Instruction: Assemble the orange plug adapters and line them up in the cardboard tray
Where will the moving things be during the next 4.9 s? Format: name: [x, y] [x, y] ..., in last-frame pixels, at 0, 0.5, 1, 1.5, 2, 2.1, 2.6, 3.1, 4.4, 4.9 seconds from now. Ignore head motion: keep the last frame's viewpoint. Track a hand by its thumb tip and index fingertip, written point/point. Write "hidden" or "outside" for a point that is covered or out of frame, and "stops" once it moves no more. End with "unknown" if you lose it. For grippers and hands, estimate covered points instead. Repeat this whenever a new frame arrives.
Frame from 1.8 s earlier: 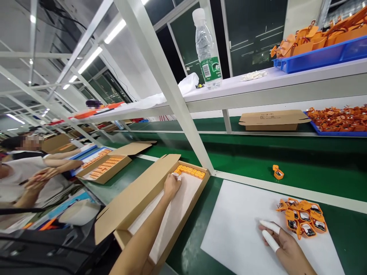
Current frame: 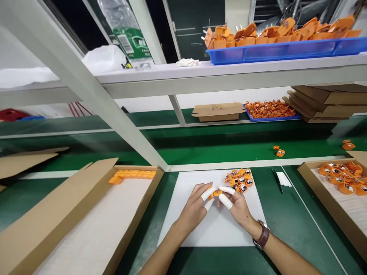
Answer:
orange plug adapter: [216, 193] [208, 193] [207, 194] [210, 191] [210, 188] [210, 188] [211, 189] [209, 189] [205, 199] [205, 204]
orange plug adapter: [279, 151] [279, 151] [279, 151] [279, 151] [279, 151] [279, 151] [279, 151] [279, 151] [279, 151] [211, 156]
left hand: [209, 199]/[216, 188] [210, 197]/[214, 190] [212, 201]/[215, 192] [214, 203]/[217, 194] [211, 198]/[214, 192] [211, 198]/[214, 192] [211, 201]/[216, 194] [213, 204]/[212, 190] [215, 201]/[215, 198] [214, 205]/[216, 197]
right hand: [221, 197]/[218, 189] [220, 199]/[216, 192] [216, 204]/[214, 190] [214, 203]/[213, 194] [216, 204]/[214, 192] [217, 203]/[214, 193] [216, 201]/[216, 189] [216, 201]/[216, 190] [222, 196]/[215, 182] [207, 160]/[209, 158]

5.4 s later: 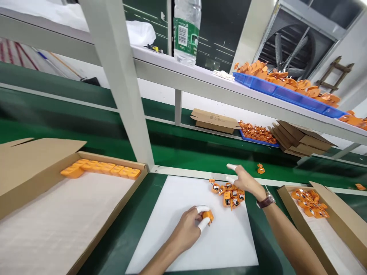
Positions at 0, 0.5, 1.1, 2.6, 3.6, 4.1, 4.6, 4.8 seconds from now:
orange plug adapter: [261, 169] [257, 167] [206, 186] stops
left hand: [207, 220]/[211, 211] [207, 219]/[210, 208] [207, 218]/[210, 209] [206, 218]/[209, 207] [209, 218]/[209, 212] [207, 216]/[209, 210] [210, 228]/[210, 208] [209, 222]/[209, 205]
right hand: [229, 178]/[228, 167] [252, 167]/[253, 164] [207, 190]/[201, 188] [212, 218]/[210, 205] [210, 222]/[208, 204] [209, 218]/[207, 201] [212, 216]/[210, 202] [212, 216]/[210, 202]

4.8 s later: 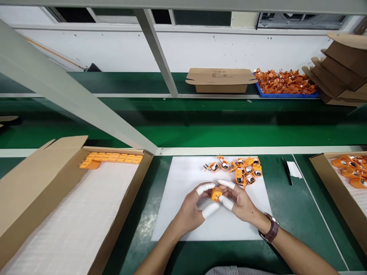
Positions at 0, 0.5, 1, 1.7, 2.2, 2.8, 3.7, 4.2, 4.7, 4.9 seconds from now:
orange plug adapter: [217, 195] [216, 194] [216, 193] [217, 191] [208, 193] [208, 188] [139, 175] [108, 170] [87, 166] [98, 165]
left hand: [217, 204]/[216, 186] [216, 200]/[218, 189] [216, 201]/[219, 188] [216, 198]/[219, 188] [211, 198]/[211, 188] [205, 187]/[209, 181] [142, 181]/[138, 166] unknown
right hand: [220, 199]/[218, 182] [219, 201]/[215, 184] [220, 201]/[215, 183] [217, 198]/[216, 180] [219, 196]/[213, 184] [220, 191]/[213, 186] stops

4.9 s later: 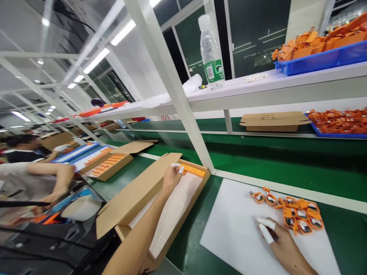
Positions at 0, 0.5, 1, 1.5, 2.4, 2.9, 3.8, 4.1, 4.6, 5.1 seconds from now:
orange plug adapter: [259, 197] [259, 197] [259, 206] [261, 215] [262, 218] [260, 219] [258, 226] stops
left hand: [184, 168]/[182, 166] [260, 212]/[255, 191] [260, 217]/[257, 198] [259, 218]/[264, 210] [260, 218]/[262, 212] [260, 218]/[259, 212] [257, 232]/[260, 224] [259, 233]/[262, 223] [260, 231]/[263, 223] [258, 228]/[261, 222]
right hand: [261, 229]/[256, 220] [264, 229]/[254, 222] [270, 224]/[265, 210] [267, 226]/[265, 214] [269, 225]/[267, 217] [268, 230]/[262, 218] [259, 233]/[257, 220] [260, 232]/[257, 220] [261, 228]/[257, 216] [261, 232]/[256, 214]

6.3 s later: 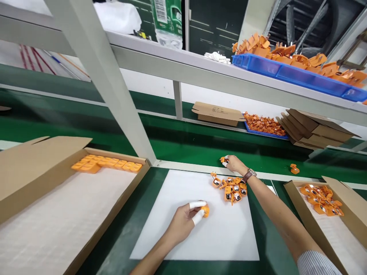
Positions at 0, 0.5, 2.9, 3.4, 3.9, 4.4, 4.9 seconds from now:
orange plug adapter: [205, 211] [205, 210] [97, 169] [102, 171] stops
orange plug adapter: [233, 176] [202, 184] [209, 181] stops
orange plug adapter: [295, 169] [295, 169] [295, 169] [295, 169] [295, 169] [245, 162] [216, 205]
left hand: [206, 213]/[207, 206] [205, 213]/[208, 206] [101, 175]/[97, 165] [61, 158]/[58, 149] [207, 210]/[214, 208] [213, 216]/[217, 215] [209, 203]/[212, 193]

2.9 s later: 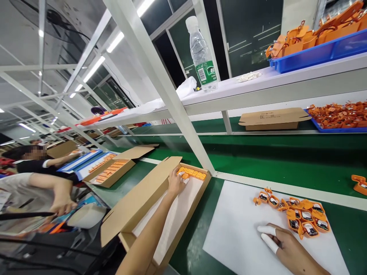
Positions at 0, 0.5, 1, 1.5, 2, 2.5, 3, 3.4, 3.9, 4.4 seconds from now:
orange plug adapter: [360, 185] [360, 185] [360, 185] [315, 178] [258, 228] [256, 233] [252, 218] [251, 218] [257, 218] [265, 212]
left hand: [187, 180]/[185, 173] [172, 169]/[171, 165] [263, 230]/[273, 231] [273, 241]/[278, 242] [263, 223]/[266, 212] [265, 232]/[269, 229] [261, 230]/[261, 219] [262, 232]/[263, 221] [262, 235]/[266, 227] [263, 233]/[266, 227]
right hand: [262, 239]/[257, 234] [262, 238]/[256, 232] [294, 218]/[283, 210] [311, 176]/[315, 176] [267, 228]/[264, 207] [271, 237]/[263, 223] [270, 236]/[264, 220] [267, 238]/[261, 225] [264, 235]/[260, 221] [264, 238]/[260, 221]

